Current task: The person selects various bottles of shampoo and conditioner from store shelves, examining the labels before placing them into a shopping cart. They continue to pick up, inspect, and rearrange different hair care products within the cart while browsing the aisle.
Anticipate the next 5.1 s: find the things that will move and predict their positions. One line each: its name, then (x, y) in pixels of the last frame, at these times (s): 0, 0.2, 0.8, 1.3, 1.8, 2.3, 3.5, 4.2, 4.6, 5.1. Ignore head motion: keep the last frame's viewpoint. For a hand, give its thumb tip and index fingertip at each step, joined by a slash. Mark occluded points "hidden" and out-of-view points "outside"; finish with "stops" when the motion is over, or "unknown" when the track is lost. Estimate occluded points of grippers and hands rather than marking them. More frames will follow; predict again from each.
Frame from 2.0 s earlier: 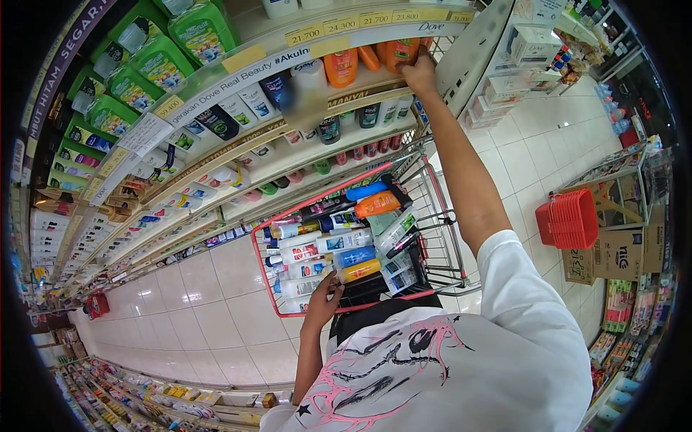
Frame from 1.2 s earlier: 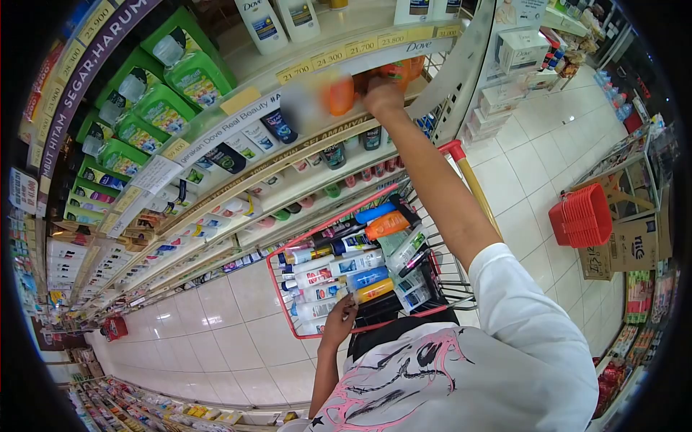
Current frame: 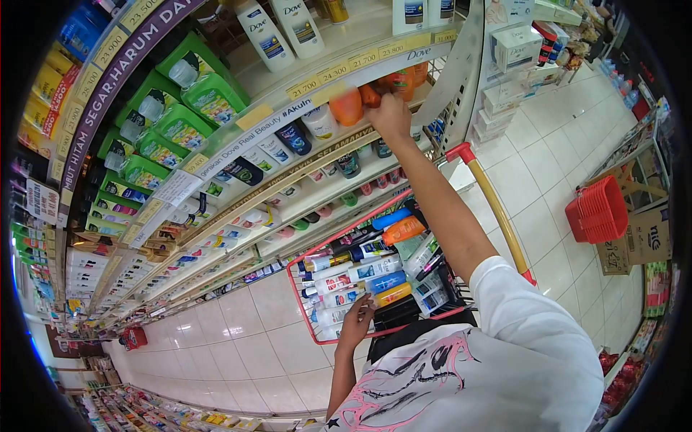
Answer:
orange shampoo bottle: (371, 96) (378, 96) (396, 143) (378, 102) (379, 94) (378, 94) (373, 97) stops
left hand: (373, 308)/(370, 294) (373, 292)/(371, 277) (392, 153)/(392, 147) (376, 107)/(365, 96) (378, 114)/(361, 98) (383, 123)/(370, 108) (342, 101)/(332, 93) stops
right hand: (367, 107)/(381, 98) (374, 105)/(389, 94) (415, 173)/(424, 161) (378, 120)/(392, 94) (375, 107)/(392, 84) (381, 109)/(394, 90) (371, 112)/(390, 85) (398, 80)/(414, 69) (404, 78)/(410, 70) (403, 72)/(408, 64)

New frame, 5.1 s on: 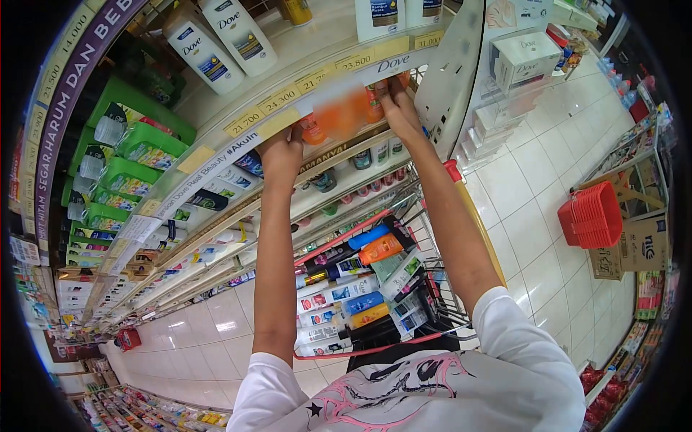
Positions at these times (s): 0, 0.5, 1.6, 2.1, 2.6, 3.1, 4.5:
orange shampoo bottle: (381, 248) (381, 248) (381, 248) (384, 247) (402, 333) (468, 396) (375, 122)
left hand: (302, 121)/(293, 113) (303, 127)/(285, 117) (332, 332)/(331, 323) (348, 354)/(345, 345) (371, 383)/(355, 366) (461, 424)/(450, 403) (347, 329)/(343, 316)
right hand: (377, 83)/(385, 70) (389, 94)/(392, 80) (376, 281)/(372, 266) (370, 264)/(362, 248) (412, 339)/(407, 316) (488, 397)/(494, 374) (349, 129)/(360, 109)

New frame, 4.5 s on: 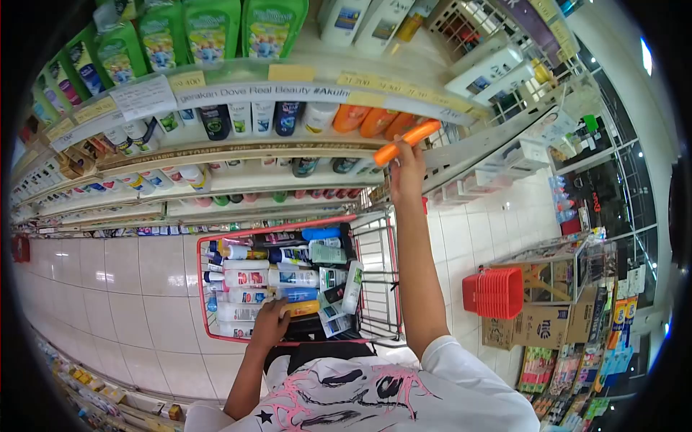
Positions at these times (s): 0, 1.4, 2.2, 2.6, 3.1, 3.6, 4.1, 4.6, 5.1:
orange shampoo bottle: (407, 143) (435, 134) (434, 132) (436, 137) (432, 130) (428, 129) stops
left hand: (289, 314)/(286, 300) (285, 316)/(285, 303) (289, 305)/(288, 292) (355, 172)/(355, 149) (354, 164)/(357, 142) stops
right hand: (396, 137)/(404, 128) (420, 130)/(448, 122) (419, 128)/(441, 122) (423, 128)/(446, 121) (422, 122)/(447, 113) (417, 126)/(446, 115) (412, 134)/(441, 126) (408, 132)/(442, 122) (410, 140)/(441, 128)

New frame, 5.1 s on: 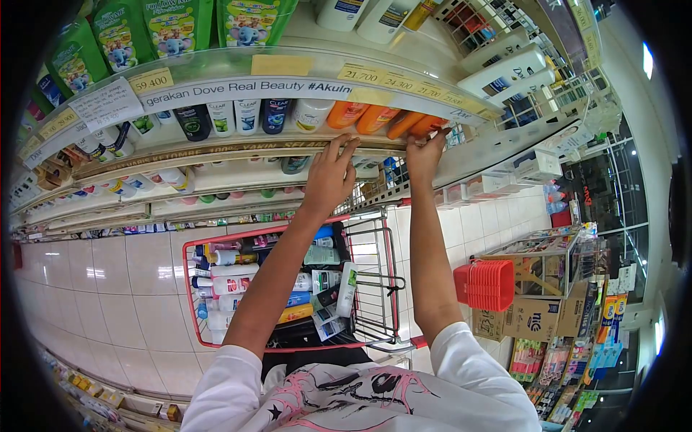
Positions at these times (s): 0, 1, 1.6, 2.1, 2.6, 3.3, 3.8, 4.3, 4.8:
white and green Clear bottle: (346, 289) (346, 289) (346, 289) (346, 289) (346, 289) (355, 316) (277, 396) (205, 390) (218, 398)
left hand: (349, 165)/(357, 140) (348, 166)/(356, 141) (348, 165)/(357, 141) (308, 245)/(316, 228) (193, 311)/(189, 305) (222, 368)/(215, 356) (253, 426)/(268, 410) (208, 428)/(209, 412) (187, 403)/(235, 426)
right hand: (412, 137)/(445, 126) (397, 123)/(422, 122) (395, 124)/(415, 123) (383, 262)/(387, 257) (437, 300)/(434, 300) (360, 341)/(371, 328) (306, 425)/(307, 398) (227, 408)/(213, 386) (237, 402)/(224, 373)

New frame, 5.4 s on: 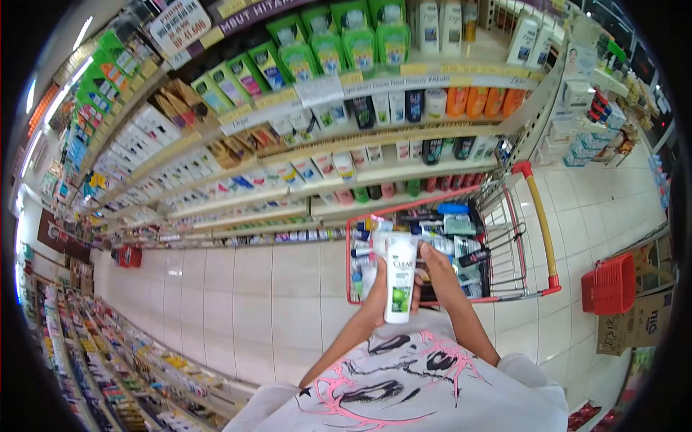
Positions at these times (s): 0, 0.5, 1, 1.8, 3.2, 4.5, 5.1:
white and green Clear bottle: (400, 278) (364, 236) (334, 131) (330, 120) (322, 123) stops
white and blue Clear bottle: (438, 245) (438, 245) (438, 245) (438, 245) (438, 245) (438, 245) (407, 251)
left hand: (375, 256)/(418, 281) (353, 237)/(359, 236) (306, 236)/(312, 232) (297, 249)/(303, 250) (299, 252)/(302, 252) (345, 286)/(345, 282) (387, 265)/(383, 242)
right hand: (422, 249)/(407, 251) (366, 262)/(369, 239) (328, 142)/(338, 126) (327, 125)/(336, 109) (329, 137)/(337, 123) (443, 249)/(438, 235) (427, 261)/(428, 246)

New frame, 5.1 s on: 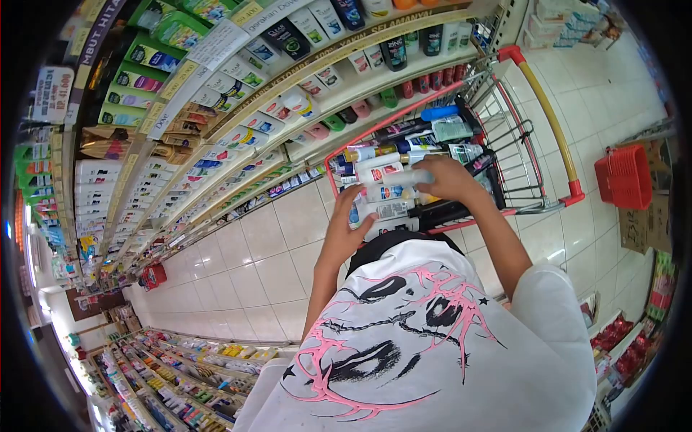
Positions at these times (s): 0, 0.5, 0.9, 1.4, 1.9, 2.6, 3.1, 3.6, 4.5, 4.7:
white and blue Clear bottle: (396, 181) (387, 182) (375, 183) (320, 141) (269, 69) (260, 60) stops
left hand: (373, 211)/(360, 185) (393, 204)/(391, 192) (383, 204)/(380, 191) (340, 185)/(326, 168) (310, 220)/(311, 210) (306, 224)/(310, 215) (306, 226)/(310, 219) (308, 226)/(312, 220) (299, 223)/(304, 216) (301, 224)/(305, 217)
right hand: (422, 189)/(419, 170) (395, 177)/(391, 169) (381, 183)/(378, 173) (316, 144)/(319, 133) (262, 69)/(269, 56) (260, 61)/(262, 44) (260, 67)/(269, 47) (258, 72)/(271, 49) stops

